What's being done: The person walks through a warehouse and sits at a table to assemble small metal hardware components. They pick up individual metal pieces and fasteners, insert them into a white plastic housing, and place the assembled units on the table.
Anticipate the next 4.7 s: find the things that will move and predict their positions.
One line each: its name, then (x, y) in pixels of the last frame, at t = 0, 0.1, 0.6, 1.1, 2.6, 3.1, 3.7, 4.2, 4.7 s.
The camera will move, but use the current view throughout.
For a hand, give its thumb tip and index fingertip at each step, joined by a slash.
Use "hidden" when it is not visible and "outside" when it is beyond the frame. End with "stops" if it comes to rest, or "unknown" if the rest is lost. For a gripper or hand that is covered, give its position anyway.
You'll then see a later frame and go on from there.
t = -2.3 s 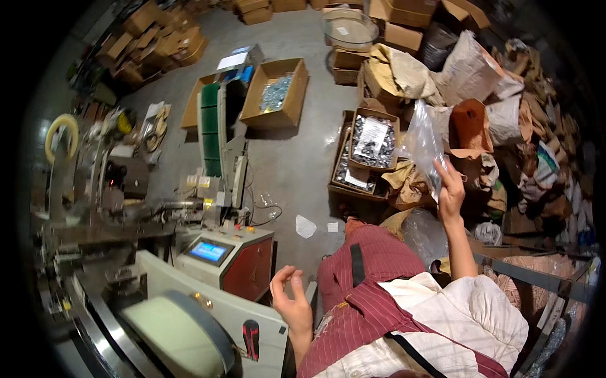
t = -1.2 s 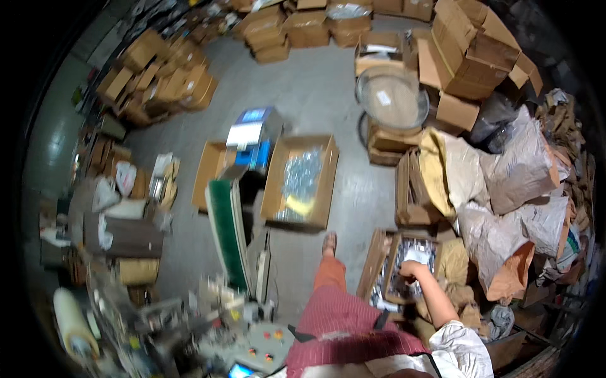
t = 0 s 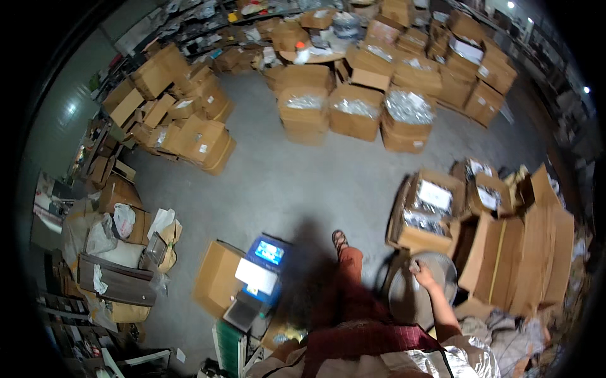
left hand: (311, 328)/(306, 327) (305, 318)/(301, 320) (266, 202)/(264, 202) (274, 250)/(274, 255) (214, 80)/(215, 81) (209, 62)/(210, 63) (197, 59)/(198, 60) (176, 73)/(177, 74) (158, 85)/(158, 86)
right hand: (409, 268)/(416, 261) (412, 262)/(417, 258) (336, 187)/(339, 190) (300, 131)/(304, 129) (231, 59)/(233, 60) (237, 60)/(239, 62) (224, 50)/(227, 51) (209, 57)/(211, 58) (179, 65)/(180, 66)

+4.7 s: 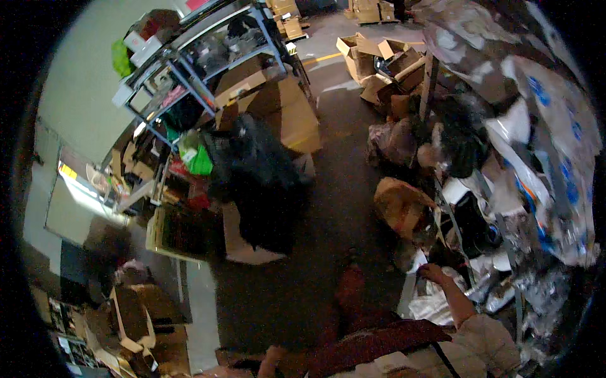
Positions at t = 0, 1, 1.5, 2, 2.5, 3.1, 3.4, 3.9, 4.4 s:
left hand: (296, 340)/(296, 340) (341, 124)/(334, 130) (331, 79)/(327, 82) (312, 66)/(312, 74) (295, 62)/(293, 66) (273, 45)/(275, 53) (261, 52)/(265, 52) (227, 66)/(226, 70) (216, 69)/(215, 73)
right hand: (419, 273)/(419, 272) (392, 98)/(395, 99) (350, 69)/(351, 72) (342, 49)/(343, 50) (330, 52)/(330, 54) (299, 39)/(299, 40) (273, 43)/(273, 44) (245, 59)/(246, 60) (212, 76)/(211, 78)

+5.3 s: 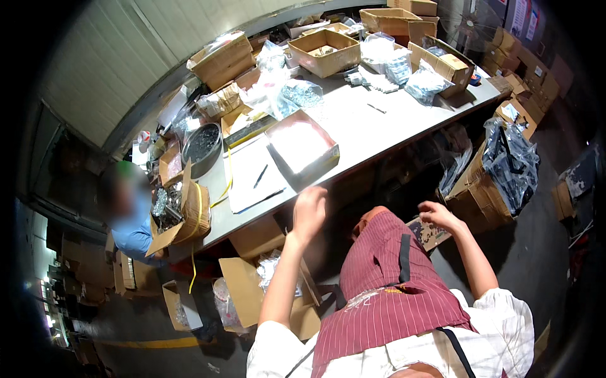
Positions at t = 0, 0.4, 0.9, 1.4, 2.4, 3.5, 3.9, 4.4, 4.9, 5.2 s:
small clear zip bag: hidden hidden (291, 138) (350, 131) (376, 119) (349, 145) (348, 134) (348, 142) (347, 145) (352, 139)
left hand: (323, 198)/(325, 191) (314, 157)/(308, 144) (300, 136)/(300, 138) (338, 121)/(338, 121) (373, 122)/(363, 120) (357, 146)/(345, 141) (358, 133)/(351, 130) (356, 139)/(346, 136) (356, 142)/(346, 139) (362, 138)/(356, 132)
right hand: (421, 219)/(419, 211) (387, 159)/(379, 149) (378, 121)/(372, 119) (348, 121)/(347, 121) (385, 110)/(371, 103) (337, 132)/(336, 129) (355, 118)/(351, 119) (355, 129)/(355, 124) (351, 132)/(350, 128) (358, 118)/(354, 118)

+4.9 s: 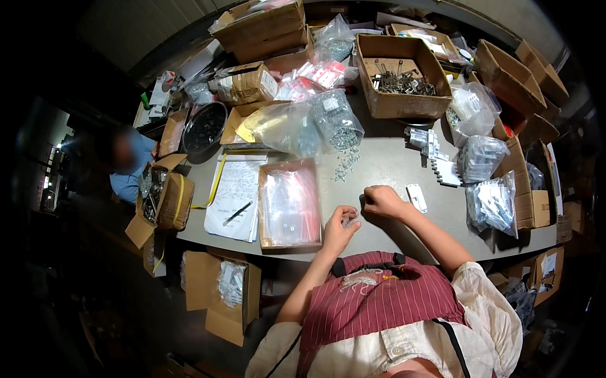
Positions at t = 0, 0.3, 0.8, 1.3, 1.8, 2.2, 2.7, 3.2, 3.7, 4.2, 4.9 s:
small clear zip bag: (349, 221) (358, 220) (368, 220) (376, 224) (372, 233) (373, 236) (373, 234) (387, 208) (378, 222) (386, 238) (389, 225)
white slotted plastic housing: (414, 198) (414, 198) (414, 198) (393, 207) (393, 222) (395, 223) (397, 220) (409, 213) (414, 204) (412, 190) (395, 226)
white slotted plastic housing: (419, 197) (419, 197) (419, 197) (400, 207) (406, 220) (429, 204) (405, 215) (416, 209) (418, 199) (418, 194) (402, 228)
left hand: (360, 224)/(354, 212) (369, 226)/(369, 212) (374, 224)/(369, 213) (389, 209)/(383, 206) (385, 215)/(386, 211) (386, 215)/(387, 212) (386, 213)/(385, 206) (401, 206)/(400, 195) (389, 224)/(394, 213) (403, 225)/(404, 219) (401, 215)/(412, 205)
right hand: (367, 204)/(369, 197) (372, 215)/(368, 212) (398, 222)/(396, 210) (392, 218)/(401, 208) (407, 211)/(399, 215) (422, 215)/(414, 205) (408, 235)/(399, 226) (410, 217)/(403, 213) (416, 213)/(416, 206) (415, 181)/(416, 172) (406, 211)/(400, 203)

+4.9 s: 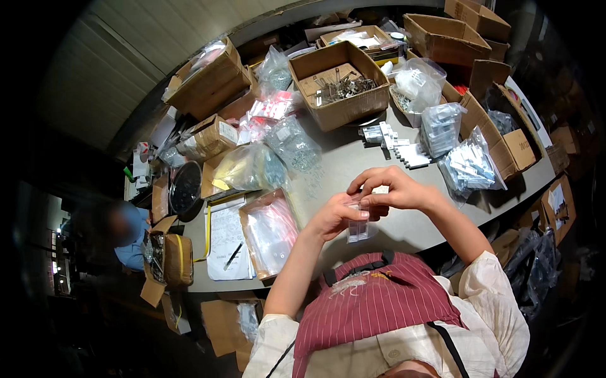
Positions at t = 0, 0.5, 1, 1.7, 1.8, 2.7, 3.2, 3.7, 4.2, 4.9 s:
small clear zip bag: (358, 225) (355, 200) (331, 223) (217, 317) hidden hidden hidden hidden hidden hidden
white slotted plastic housing: (353, 225) (352, 203) (329, 224) (217, 319) hidden hidden hidden hidden hidden hidden
white slotted plastic housing: (363, 224) (362, 201) (335, 220) (220, 317) hidden hidden hidden hidden hidden hidden
small clear zip bag: hidden hidden hidden hidden hidden (302, 225) (357, 229) (364, 234) (355, 224) (337, 242)
left hand: (366, 212)/(377, 199) (339, 189)/(341, 188) (315, 213)/(313, 213) (206, 313)/(206, 314) (215, 301)/(215, 301) (291, 215)/(301, 210) (347, 214)/(346, 212) (368, 217)/(359, 220) (358, 225)/(350, 215) (343, 240)/(334, 231)
right hand: (367, 207)/(361, 201) (362, 187)/(363, 181) (341, 217)/(341, 211) (395, 208)/(396, 210) (394, 209)/(395, 211) (336, 223)/(330, 196) (359, 218)/(359, 216) (374, 229)/(372, 226) (378, 243)/(359, 230) (325, 201)/(325, 196)

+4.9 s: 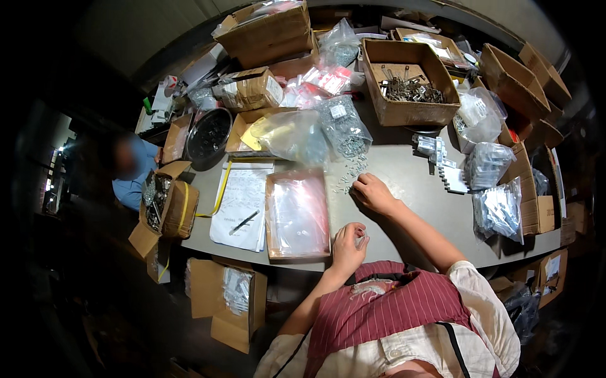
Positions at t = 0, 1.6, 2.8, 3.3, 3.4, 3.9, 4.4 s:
small clear zip bag: (360, 240) (378, 223) (387, 231) (383, 223) (383, 224) (384, 224) (379, 225)
white plastic housing: hidden hidden hidden (450, 189) (443, 192) (401, 218) (394, 224)
white plastic housing: hidden hidden hidden (453, 185) (447, 190) (401, 209) (412, 209)
left hand: (366, 239)/(361, 229) (385, 229)/(384, 218) (392, 232)/(394, 219) (391, 226)/(388, 214) (391, 227)/(387, 216) (398, 217)/(393, 209) (397, 222)/(395, 216)
right hand: (358, 194)/(359, 188) (399, 204)/(398, 203) (404, 238)/(391, 226) (453, 202)/(457, 189) (448, 206)/(452, 197) (408, 220)/(403, 210) (407, 221)/(408, 213)

